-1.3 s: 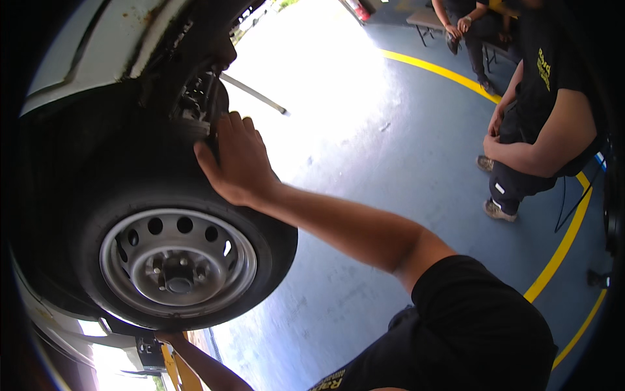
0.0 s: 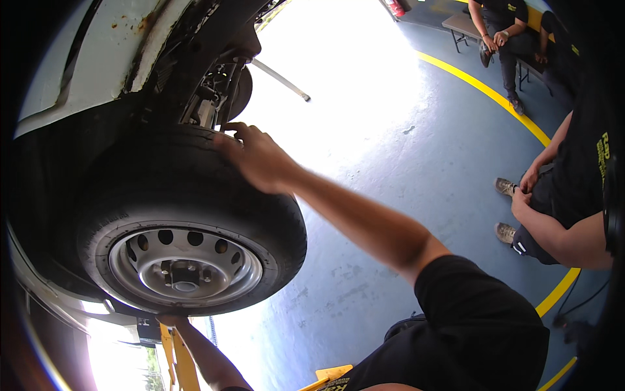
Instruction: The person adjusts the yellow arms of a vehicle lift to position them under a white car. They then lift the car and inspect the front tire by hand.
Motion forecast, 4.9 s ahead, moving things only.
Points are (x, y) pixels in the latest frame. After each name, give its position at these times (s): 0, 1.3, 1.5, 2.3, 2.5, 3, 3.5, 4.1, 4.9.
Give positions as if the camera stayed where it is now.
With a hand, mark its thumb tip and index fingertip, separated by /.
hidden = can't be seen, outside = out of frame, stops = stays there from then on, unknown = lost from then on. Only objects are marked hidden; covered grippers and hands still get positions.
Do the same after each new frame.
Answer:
black tire on silver steel wheel: (186, 249) (190, 250) (190, 245) (195, 228) (195, 231) (202, 223) (196, 227) (203, 221) (197, 231)
left hand: (161, 303)/(158, 301) (164, 295)/(164, 290) (166, 291)/(166, 286) (168, 282)/(171, 279) (164, 284)/(168, 279) (173, 279)/(175, 277) (165, 280)/(168, 275) (168, 275)/(171, 272) (164, 282)/(169, 276)
right hand: (219, 136)/(233, 130) (211, 156)/(234, 133) (212, 135)/(233, 128) (230, 105)/(242, 104) (232, 122)/(244, 119) (238, 112)/(249, 111) (232, 113)/(243, 112) (250, 111)/(259, 110) (243, 114)/(255, 106)

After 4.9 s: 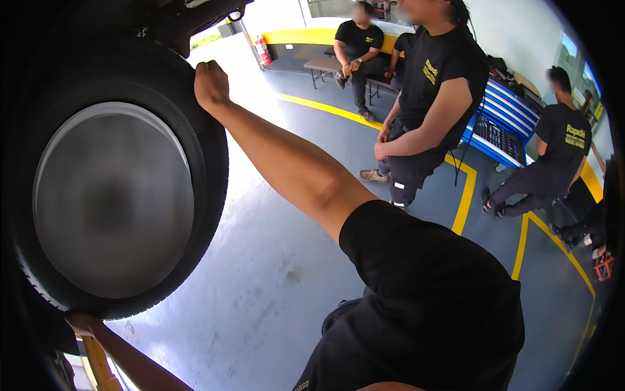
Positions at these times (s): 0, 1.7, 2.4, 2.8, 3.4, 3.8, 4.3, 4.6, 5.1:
left hand: (69, 310)/(73, 306) (74, 306)/(75, 303) (77, 312)/(79, 306) (69, 309)/(70, 307) (69, 307)/(72, 303) (75, 309)/(75, 305) (84, 298)/(76, 307) (73, 305)/(73, 305) (72, 309)/(74, 310)
right hand: (204, 64)/(201, 71) (208, 62)/(205, 70) (204, 61)/(201, 71) (205, 58)/(202, 68) (212, 59)/(210, 67) (220, 46)/(219, 53) (202, 68)/(201, 70) (205, 57)/(203, 65) (207, 59)/(204, 66)

